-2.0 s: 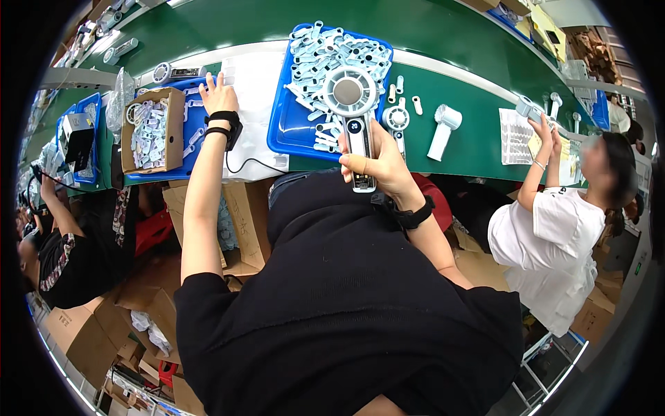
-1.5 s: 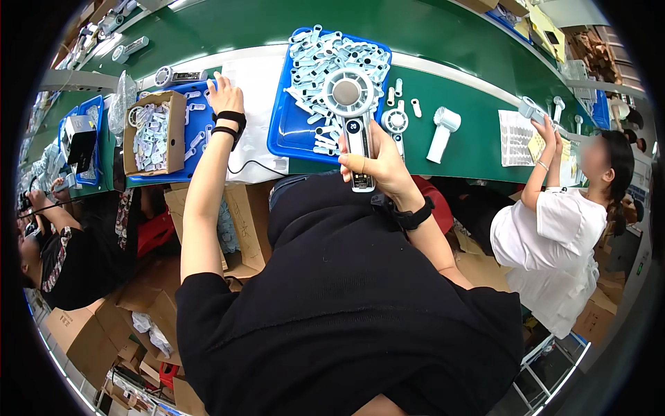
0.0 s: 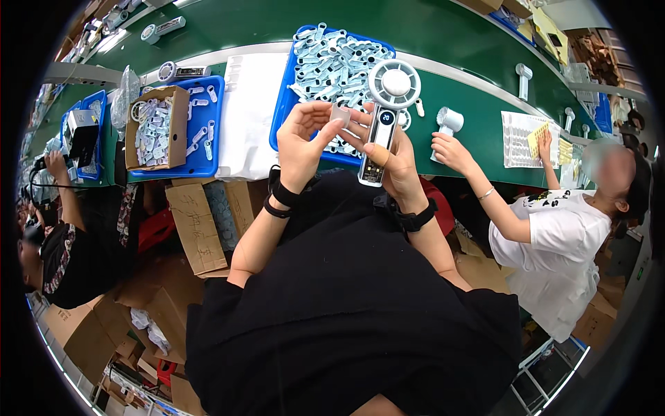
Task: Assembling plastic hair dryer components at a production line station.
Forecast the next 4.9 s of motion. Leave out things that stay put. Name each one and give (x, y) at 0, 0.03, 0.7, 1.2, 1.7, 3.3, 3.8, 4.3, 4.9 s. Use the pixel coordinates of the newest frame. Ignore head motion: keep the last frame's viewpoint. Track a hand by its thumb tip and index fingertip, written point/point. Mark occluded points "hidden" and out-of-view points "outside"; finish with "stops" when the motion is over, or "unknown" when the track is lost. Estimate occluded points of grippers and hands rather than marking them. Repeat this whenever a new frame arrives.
light blue handheld fan: (387, 114) (387, 115) (398, 109) (389, 111) (389, 112) hidden (390, 112) (382, 114) (423, 115)
small gray sticker: (340, 114) (340, 115) (365, 137) (374, 139) (375, 139) (376, 138) (377, 138) hidden hidden
left hand: (340, 124)/(333, 113) (339, 123)/(333, 114) (349, 142)/(345, 128) (366, 141)/(361, 133) (366, 140)/(361, 132) (365, 139)/(360, 133) (364, 139)/(358, 129) (373, 147)/(359, 115) (348, 136)/(342, 113)
right hand: (368, 144)/(365, 104) (368, 145)/(365, 104) (419, 106)/(375, 97) stops

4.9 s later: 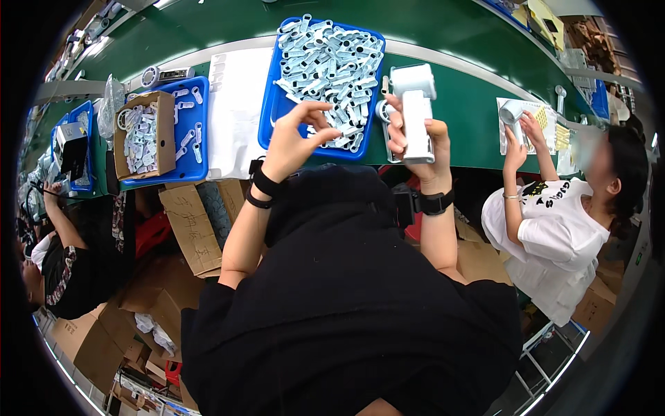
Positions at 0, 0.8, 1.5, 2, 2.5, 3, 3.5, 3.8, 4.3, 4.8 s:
light blue handheld fan: (416, 111) (443, 113) stops
light blue handheld fan: hidden hidden hidden (372, 78) (366, 106) (365, 102) (351, 120) (351, 122) (356, 125) (355, 130)
small light blue plastic cover: hidden (294, 115) (302, 94) (337, 85) (346, 115) (347, 110) (347, 137) (349, 138) (356, 142) (358, 148)
left hand: (337, 134)/(331, 110) (294, 121)/(292, 110) (305, 101)/(299, 88) (337, 94)/(332, 79) (346, 123)/(341, 111) (343, 119)/(341, 107) (347, 136)/(359, 96) (353, 133)/(352, 95) (353, 134)/(350, 95) (356, 142)/(345, 91)
right hand: (430, 119)/(393, 101) (428, 78)/(454, 65) (359, 12)/(361, 4) (358, 115)/(362, 96) (332, 146)/(364, 106) (339, 133)/(376, 93) (340, 159)/(343, 118) (342, 162)/(344, 113) (345, 163)/(341, 129) (340, 173)/(339, 137)

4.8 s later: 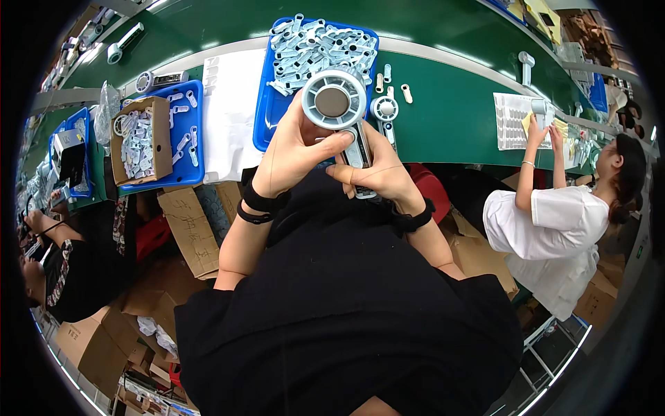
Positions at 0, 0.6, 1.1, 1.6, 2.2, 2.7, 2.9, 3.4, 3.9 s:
light blue handheld fan: (346, 128) (344, 130) (344, 128) (343, 127) (444, 111) (449, 117) stops
left hand: (349, 140)/(337, 90) (343, 137)/(333, 90) (338, 134)/(329, 86) (331, 132)/(322, 87) (307, 137)/(302, 123) (311, 133)/(305, 122) (310, 131)/(304, 121) stops
right hand: (334, 171)/(332, 136) (333, 176)/(332, 138) (334, 175)/(330, 145) (336, 171)/(329, 149) (429, 110)/(434, 108) (431, 126)/(454, 125) (396, 133)/(418, 124) (378, 136)/(393, 128) (379, 135)/(393, 128)

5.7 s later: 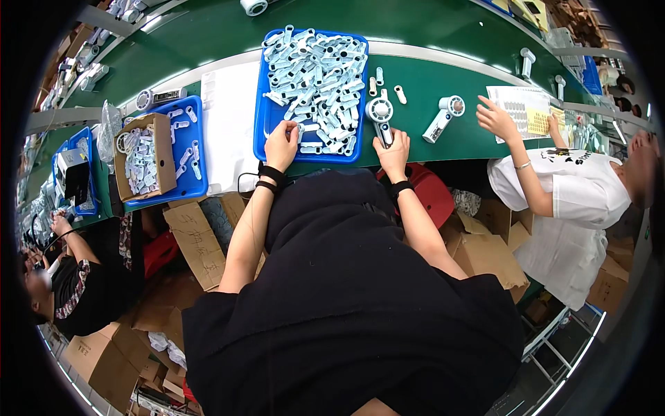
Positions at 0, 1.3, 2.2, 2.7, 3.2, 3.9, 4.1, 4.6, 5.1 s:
light blue handheld fan: (256, 5) (256, 5) outside (347, 76) (354, 88) (345, 100) stops
small light blue plastic cover: (299, 132) (287, 120) (284, 66) (333, 88) (340, 98) (342, 114) (345, 116) stops
left hand: (297, 128)/(294, 126) (285, 130)/(287, 127) (290, 92)/(285, 79) (333, 103)/(330, 90) (338, 112)/(335, 100) (345, 111)/(339, 83) (340, 111)/(341, 86) (334, 106)/(338, 83) (336, 106)/(335, 78)

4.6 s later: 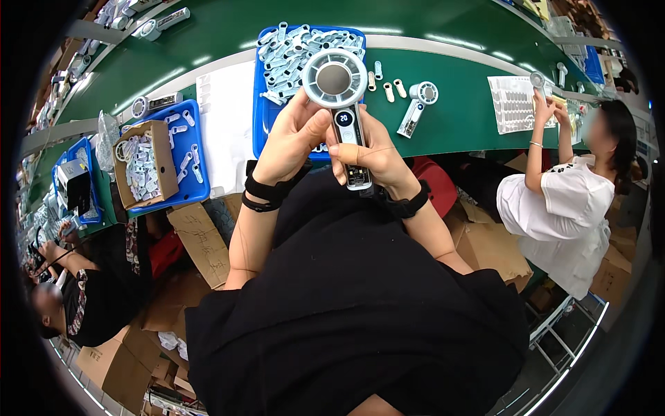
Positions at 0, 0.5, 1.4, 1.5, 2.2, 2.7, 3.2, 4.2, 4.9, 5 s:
light blue handheld fan: (343, 112) (343, 112) (445, 109) (447, 111) (440, 123) stops
light blue handheld fan: (162, 24) (162, 24) (162, 24) (162, 24) (162, 24) (162, 24) (162, 24) outside (336, 76) (341, 91)
small light blue plastic cover: (346, 127) (345, 127) (443, 112) (446, 114) (438, 126) stops
small light blue plastic cover: hidden hidden hidden hidden hidden hidden hidden (297, 99) (324, 101) (328, 107)
left hand: (331, 111)/(335, 84) (333, 111)/(331, 79) (253, 74)/outside (242, 93)/outside unknown
right hand: (330, 149)/(331, 129) (333, 155)/(329, 137) (429, 112)/(439, 111) (431, 114)/(441, 113) (425, 123)/(441, 125) (416, 136)/(438, 134) (358, 119)/(360, 104) outside (331, 122)/(337, 98) (324, 133)/(338, 101)

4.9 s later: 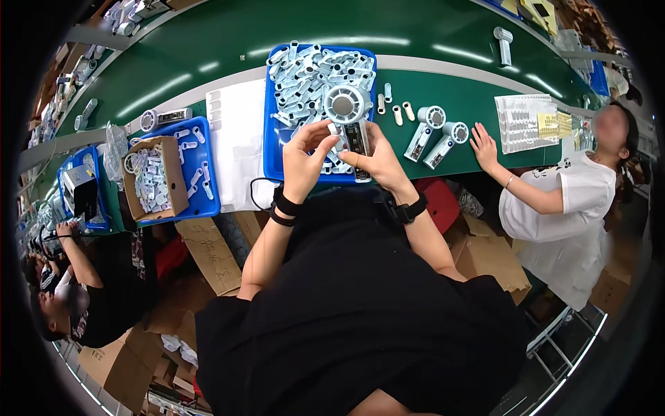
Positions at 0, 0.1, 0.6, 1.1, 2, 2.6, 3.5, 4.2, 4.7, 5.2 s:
light blue handheld fan: (351, 127) (357, 146) (367, 160) (389, 180) (428, 191) (469, 205) (536, 206) (560, 182) (519, 175) (440, 171)
small light blue plastic cover: (335, 131) (338, 137) (346, 144) (358, 164) (385, 177) (401, 185) (460, 184) (489, 163) hidden hidden
left hand: (333, 139)/(329, 123) (337, 145)/(334, 132) (344, 151)/(341, 140) (359, 162)/(364, 134) (388, 185)/(399, 162) (399, 190)/(392, 139) (460, 176)/(455, 132) (491, 163)/(479, 106) (462, 176)/(453, 126) (397, 172)/(392, 151)
right hand: (341, 154)/(347, 127) (335, 165)/(348, 130) (338, 163)/(367, 127) (350, 182)/(352, 147) (382, 212)/(414, 190) (395, 204)/(420, 175) (463, 201)/(474, 177) (492, 180)/(504, 156) (463, 187)/(474, 161) (432, 200)/(439, 182)

